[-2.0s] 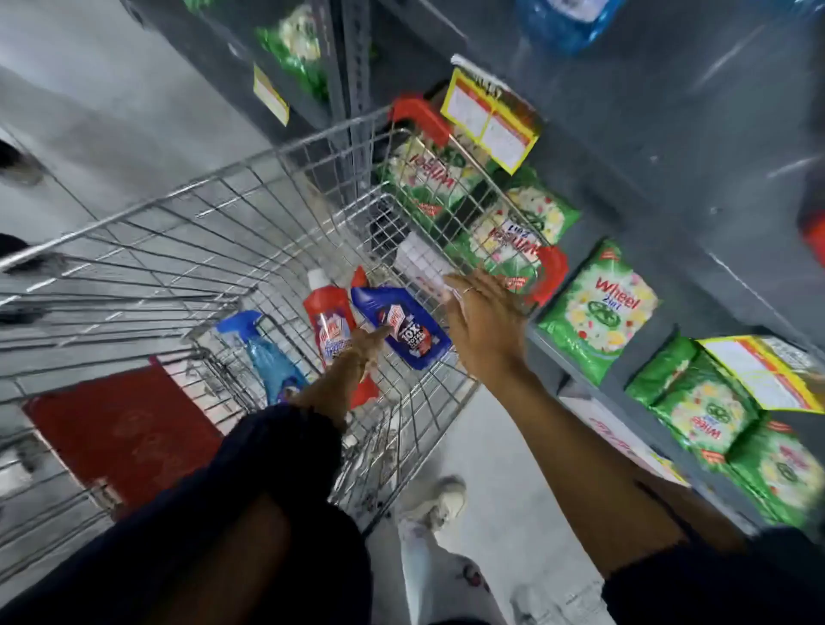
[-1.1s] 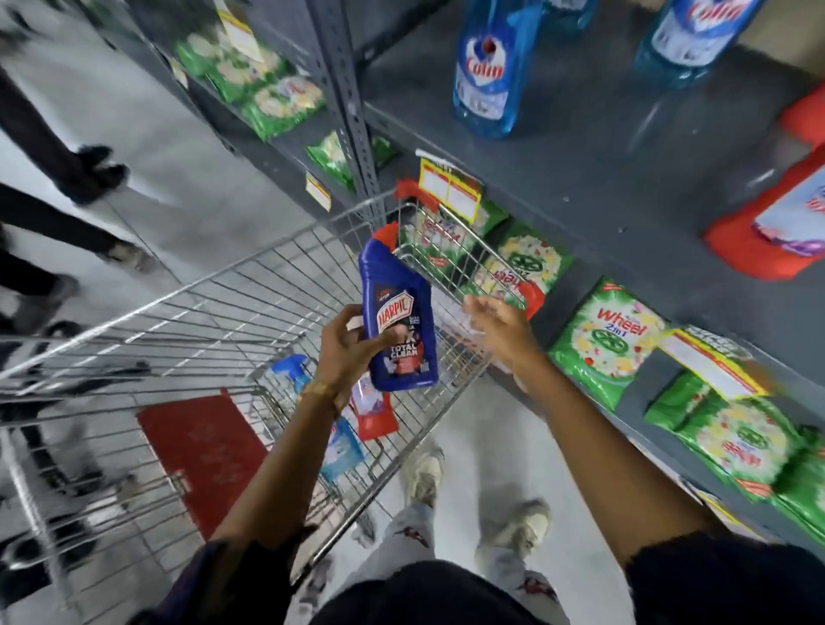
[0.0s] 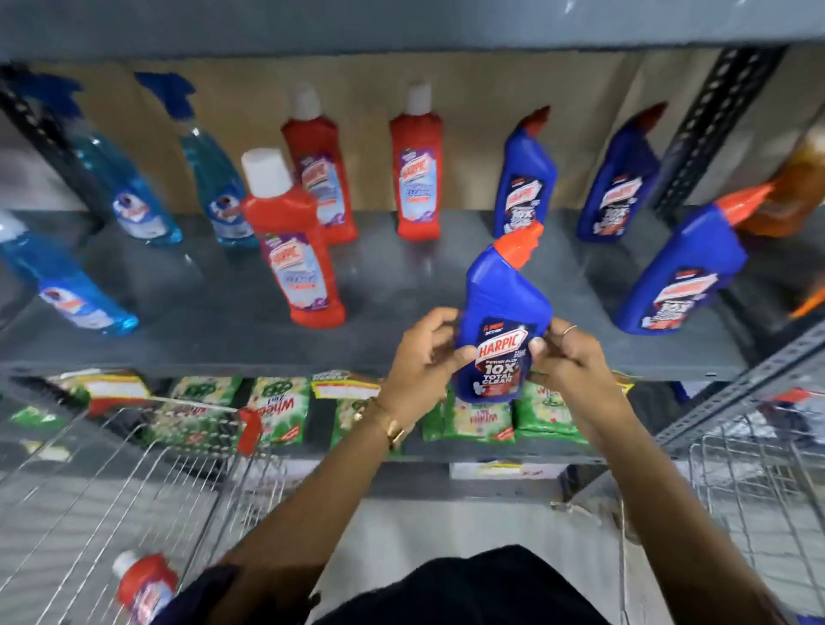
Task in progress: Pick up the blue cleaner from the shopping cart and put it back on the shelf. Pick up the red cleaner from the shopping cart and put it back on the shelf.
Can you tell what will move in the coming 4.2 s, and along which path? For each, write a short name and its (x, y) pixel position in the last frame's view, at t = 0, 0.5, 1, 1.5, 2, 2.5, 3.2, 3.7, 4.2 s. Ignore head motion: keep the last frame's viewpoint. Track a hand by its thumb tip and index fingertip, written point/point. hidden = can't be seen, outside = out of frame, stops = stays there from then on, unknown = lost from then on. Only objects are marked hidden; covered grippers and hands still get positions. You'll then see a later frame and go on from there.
blue Harpic toilet cleaner bottle: (500, 322) (564, 269) (549, 284) stops
red Harpic bathroom cleaner bottle: (147, 590) (147, 590) (147, 590) (147, 590) (163, 600) (47, 595) (293, 473) (412, 365) (438, 250)
left hand: (480, 351)/(471, 325) (537, 288)/(530, 269) (426, 348)/(421, 330) outside (175, 598)/(171, 622) (52, 599)/(62, 600) (259, 497)/(284, 481) (389, 389)/(401, 375) (427, 261)/(419, 261)
right hand: (526, 345)/(512, 322) (587, 282)/(583, 261) (487, 365)/(488, 337) (140, 576)/(154, 569) (143, 562)/(159, 554) (70, 552)/(117, 537) (315, 460)/(305, 454) (432, 374)/(426, 356) (454, 270)/(458, 244)

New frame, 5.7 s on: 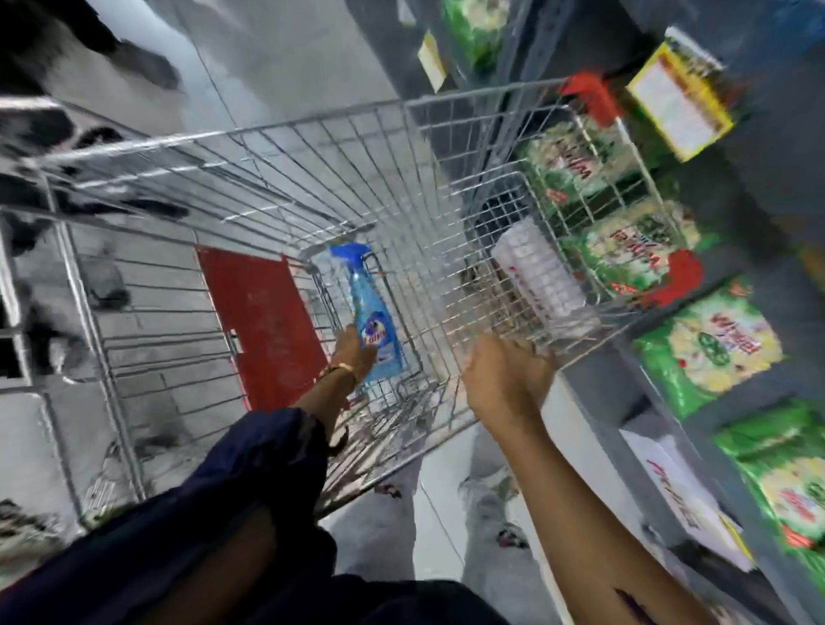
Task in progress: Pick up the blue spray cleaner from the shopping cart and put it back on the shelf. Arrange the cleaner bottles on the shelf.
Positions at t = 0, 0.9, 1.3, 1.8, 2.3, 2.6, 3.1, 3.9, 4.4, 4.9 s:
blue Colin spray bottle: (371, 316) (420, 275) (697, 298) outside outside outside outside outside stops
left hand: (374, 350)/(361, 343) (425, 327)/(408, 299) (637, 397)/(668, 333) outside outside outside outside outside outside outside
right hand: (472, 360)/(482, 355) (473, 331)/(476, 315) (771, 339)/(711, 319) outside outside outside outside outside outside outside

